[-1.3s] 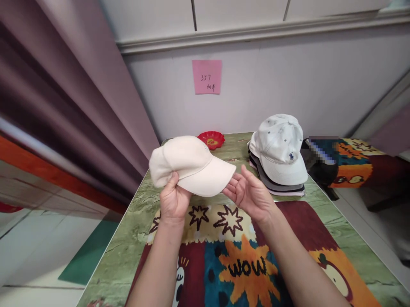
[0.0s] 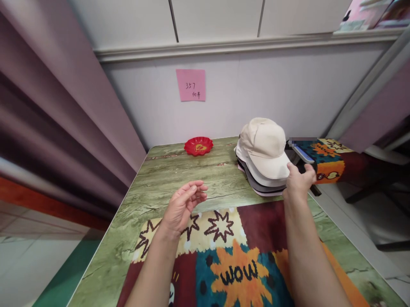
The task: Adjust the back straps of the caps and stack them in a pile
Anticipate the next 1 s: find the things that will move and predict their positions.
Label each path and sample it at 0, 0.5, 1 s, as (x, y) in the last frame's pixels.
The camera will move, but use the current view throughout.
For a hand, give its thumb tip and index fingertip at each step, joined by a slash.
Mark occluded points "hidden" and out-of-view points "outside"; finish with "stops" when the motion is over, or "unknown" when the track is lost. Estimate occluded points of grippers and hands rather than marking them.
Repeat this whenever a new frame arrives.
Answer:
right hand: (287, 164)/(305, 158) (260, 168)/(273, 152) (260, 169)/(273, 155)

